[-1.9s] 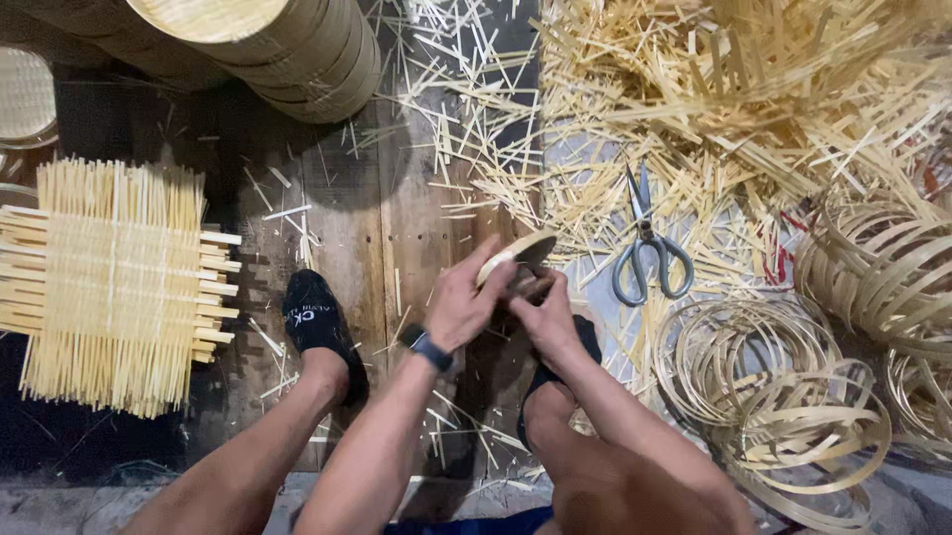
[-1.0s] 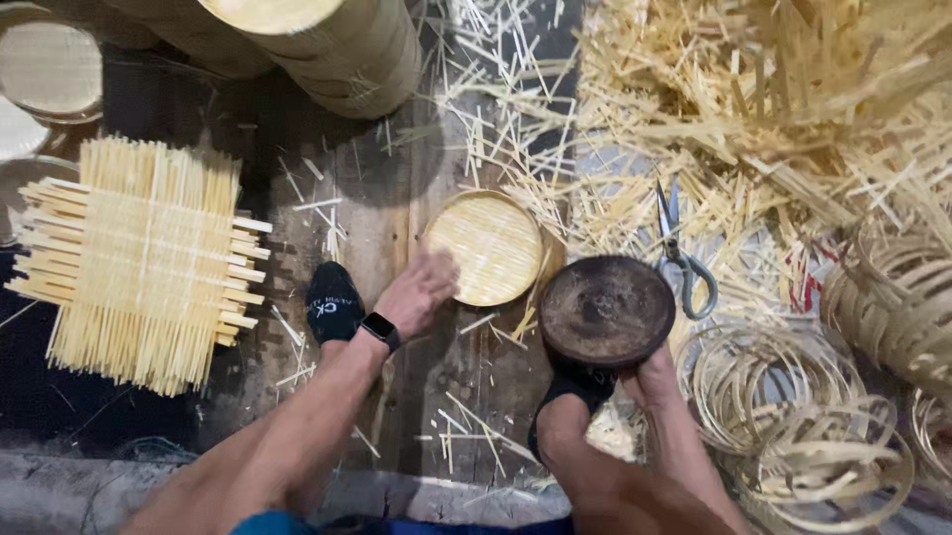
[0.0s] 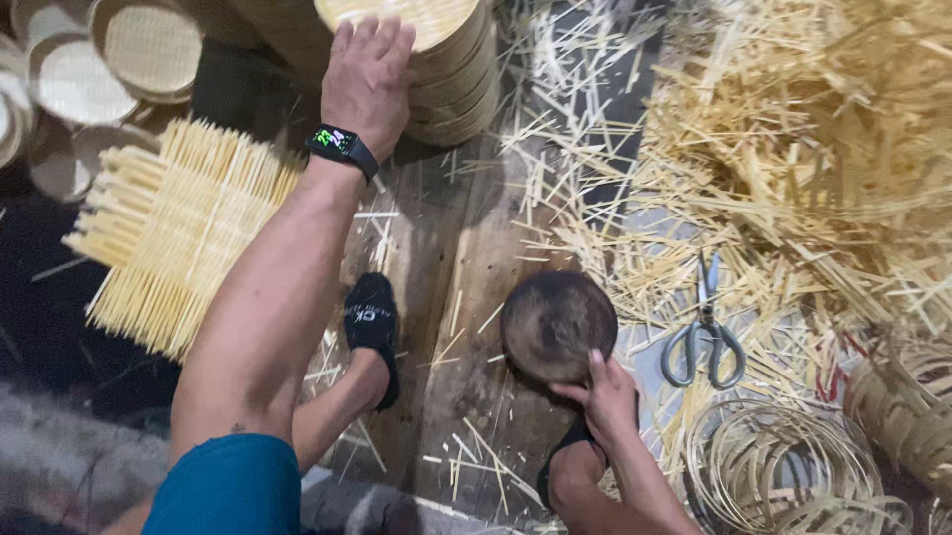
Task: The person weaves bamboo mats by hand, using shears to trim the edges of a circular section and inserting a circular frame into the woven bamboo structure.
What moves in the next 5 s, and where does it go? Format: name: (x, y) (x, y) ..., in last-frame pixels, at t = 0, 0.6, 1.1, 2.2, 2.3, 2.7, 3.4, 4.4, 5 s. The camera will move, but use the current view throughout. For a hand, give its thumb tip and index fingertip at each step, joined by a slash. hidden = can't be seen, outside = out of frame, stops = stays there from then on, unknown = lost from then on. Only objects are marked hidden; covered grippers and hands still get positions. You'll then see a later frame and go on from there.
round woven bamboo tray: (399, 12) (418, 43) stops
dark round wooden mold: (558, 328) (543, 294) (543, 294) hidden hidden hidden hidden hidden hidden
woven bamboo mat: (201, 238) (197, 241) (183, 244) (566, 290) (563, 296) (565, 290) (562, 284) (571, 271) (564, 270)
left hand: (396, 68)/(405, 33) (303, 275)/(304, 253) (204, 253)/(205, 257) (547, 395)/(543, 335) (536, 330)/(507, 279) (531, 326)/(501, 282) (537, 360)/(562, 304) (569, 359)/(582, 305) (682, 323)/(675, 296)
right hand: (594, 348)/(578, 350) (572, 369)/(556, 370) (580, 362)/(563, 364) (638, 366)/(640, 354) (638, 365)/(657, 353) (591, 348)/(624, 319) (592, 344)/(617, 323) outside outside

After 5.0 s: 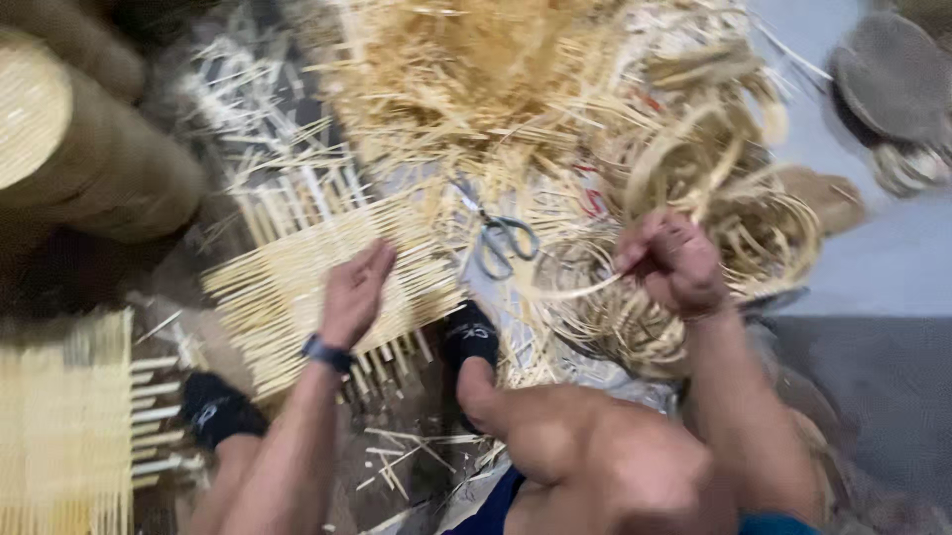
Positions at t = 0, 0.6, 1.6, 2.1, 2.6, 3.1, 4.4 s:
woven bamboo mat: (335, 282) (335, 282) (335, 282) (335, 282) (335, 282) (335, 282) (305, 278)
thin bamboo hoop: (610, 238) (419, 360) (362, 293) (342, 284) (322, 303) stops
left hand: (389, 258)/(382, 243) (307, 252)/(383, 309) (272, 252)/(283, 279) (240, 268)/(262, 287) (259, 320)/(253, 316) (274, 324)/(264, 319) (294, 266)/(289, 257)
right hand: (662, 227)/(650, 237) (362, 313)/(340, 295) (413, 206)/(398, 243) (394, 211)/(393, 246) (364, 265)/(370, 260) (368, 273)/(373, 266) (307, 372)/(282, 319)

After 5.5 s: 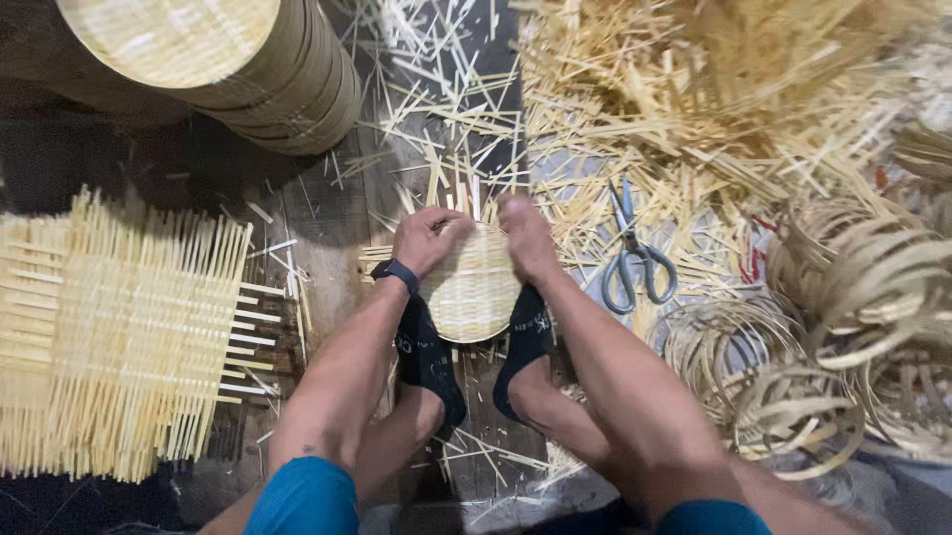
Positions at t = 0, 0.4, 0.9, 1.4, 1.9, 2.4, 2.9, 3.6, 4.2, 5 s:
dark round wooden mold: hidden hidden (458, 285) (480, 271) (497, 269) (491, 288) (482, 298) (473, 294) (469, 313) (463, 302)
woven bamboo mat: (473, 275) (473, 233) (462, 296) (490, 281) (516, 277) (513, 305) (491, 314) (471, 301) (468, 311) (468, 301)
gray metal shears: (631, 248) (631, 248) (616, 262) (609, 310) (589, 268) (583, 276) (556, 267) (551, 269) (526, 269) (535, 274)
left hand: (476, 227)/(459, 212) (487, 275)/(492, 259) (458, 290)/(427, 258) (510, 286)/(496, 244) (529, 295)/(504, 244) (512, 320)/(520, 263) (488, 332)/(514, 282) (509, 317)/(478, 263) (486, 352)/(500, 289) (497, 341)/(477, 271)
right hand: (508, 202)/(497, 197) (694, 268)/(705, 259) (611, 294)/(629, 279) (596, 330)/(617, 322) (600, 294)/(612, 278) (590, 292)/(614, 272) (560, 284)/(588, 261) (570, 276)/(578, 254) (553, 275)/(557, 258) (550, 284)/(556, 278)

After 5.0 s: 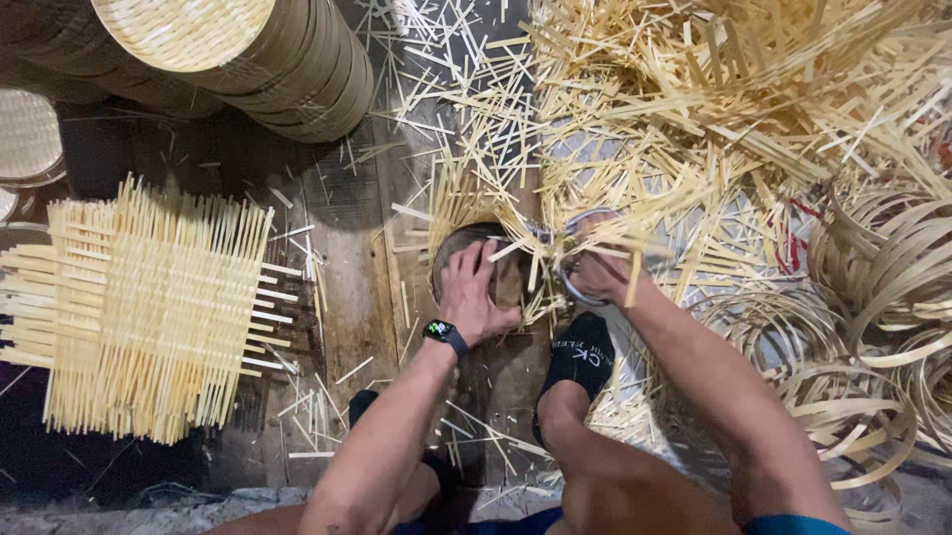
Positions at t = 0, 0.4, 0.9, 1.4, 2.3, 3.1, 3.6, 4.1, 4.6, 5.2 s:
dark round wooden mold: (483, 273) (481, 272) (475, 282) (478, 280) (487, 299) (487, 299) (481, 277) (527, 270) (585, 291) (494, 269)
woven bamboo mat: (483, 270) (482, 272) (477, 282) (479, 281) (498, 297) (484, 300) (486, 282) (510, 260) (436, 262) (370, 88)
thin bamboo hoop: hidden hidden hidden hidden (498, 297) (484, 300) (486, 282) (513, 262) (436, 262) (367, 88)
gray metal shears: (558, 245) (561, 250) (573, 254) (554, 247) (660, 196) stops
left hand: (513, 312)/(493, 240) (494, 333)/(508, 256) (504, 323)/(505, 258) (506, 325)/(509, 260) (520, 240)/(515, 240) (443, 281)/(437, 275) (465, 317)/(469, 316) (498, 282)/(486, 246) (383, 222)/(376, 223) (367, 179)/(381, 165)
right hand: (575, 257)/(582, 250) (576, 255)/(583, 254) (588, 258)/(597, 242) (588, 250)/(597, 245) (548, 283)/(550, 279) (535, 297)/(544, 298) (531, 300)/(532, 304) (512, 299)/(547, 255) (615, 301)/(592, 292) (528, 297)/(523, 283)

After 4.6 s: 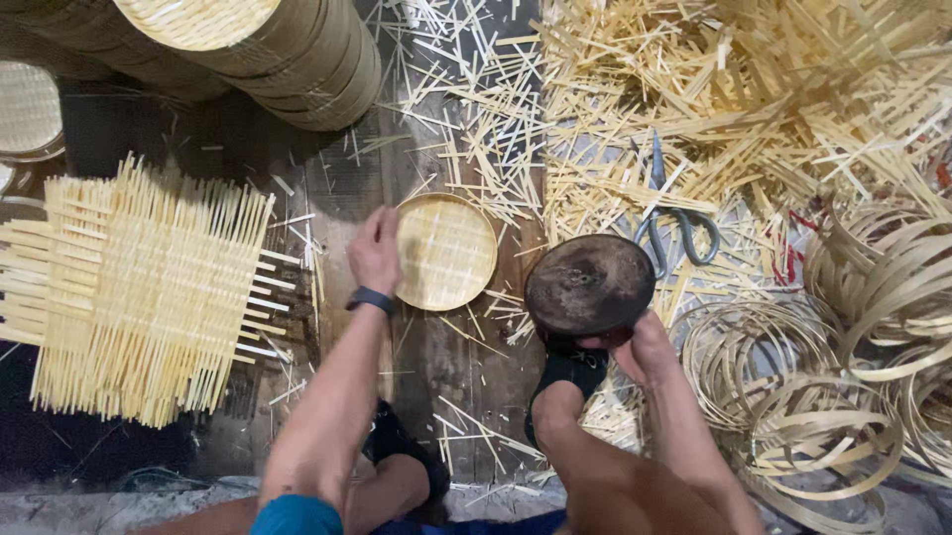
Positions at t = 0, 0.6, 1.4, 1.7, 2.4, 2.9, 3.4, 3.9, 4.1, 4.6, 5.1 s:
dark round wooden mold: (589, 287) (499, 261) (516, 253) (451, 221) (451, 221) hidden hidden hidden hidden hidden hidden
woven bamboo mat: (442, 251) (388, 70) outside outside stops
thin bamboo hoop: (442, 251) (386, 70) outside hidden hidden hidden hidden hidden hidden hidden hidden
woven bamboo mat: (155, 291) (155, 291) (155, 291) (146, 272) (303, 244) (469, 228) (465, 227) (465, 224) (467, 224) (478, 203) (488, 200)
left hand: (391, 208)/(383, 208) (380, 161)/(395, 148) (199, 62)/(157, 8) (240, 286)/(206, 234) (336, 306)/(329, 249) (457, 301)/(421, 244) (452, 278)/(418, 240) (457, 279)/(421, 239) (460, 277)/(422, 231) (479, 288)/(487, 236) (481, 283)/(482, 225)
right hand: (619, 299)/(596, 289) (532, 291)/(526, 277) (571, 264)/(556, 270) (492, 309)/(484, 311) (528, 267)/(506, 271) (566, 260)/(558, 263) (511, 264)/(528, 234) (516, 258)/(538, 230) (520, 260)/(540, 232) (875, 295)/outside (921, 385)/(932, 392)

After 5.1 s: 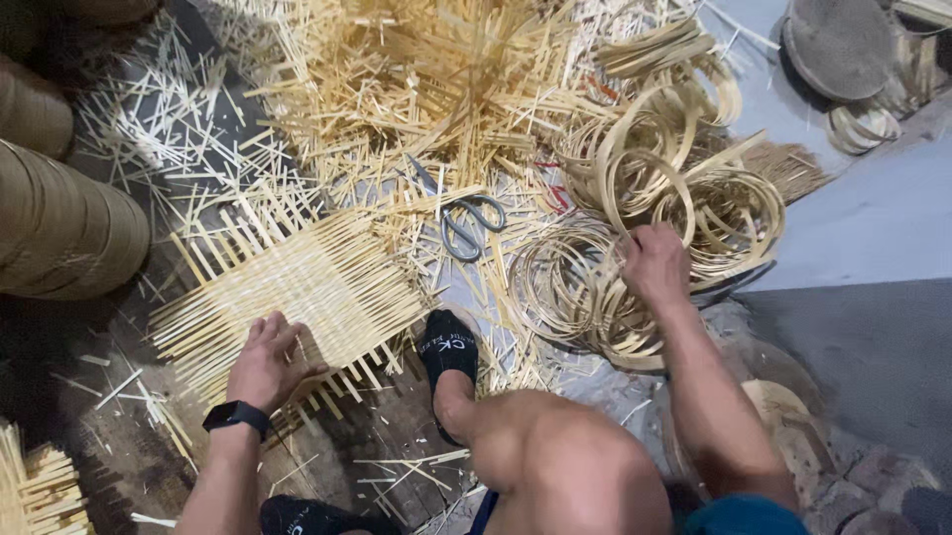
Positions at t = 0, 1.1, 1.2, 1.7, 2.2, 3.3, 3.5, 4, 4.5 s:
woven bamboo mat: (295, 300) (295, 324) (295, 324) (295, 324) (295, 324) (295, 324) (295, 324) (295, 324) (274, 324)
thin bamboo hoop: (647, 201) (404, 352) (388, 367) (349, 352) (304, 361) (298, 336) (301, 336) (304, 334) (298, 344)
left hand: (325, 368)/(299, 322) (276, 294)/(303, 284) (236, 292)/(297, 293) (232, 297)/(270, 325) (212, 321)/(218, 349) (245, 363)/(231, 356) (247, 364)/(237, 361) (251, 366)/(245, 364) (260, 311)/(254, 296)
right hand: (628, 241)/(636, 241) (301, 287)/(299, 265) (293, 312)/(273, 298) (344, 290)/(323, 270) (310, 274)/(349, 295) (344, 298)/(349, 290) (344, 299)/(348, 290) (344, 297)/(349, 289) (297, 413)/(270, 360)

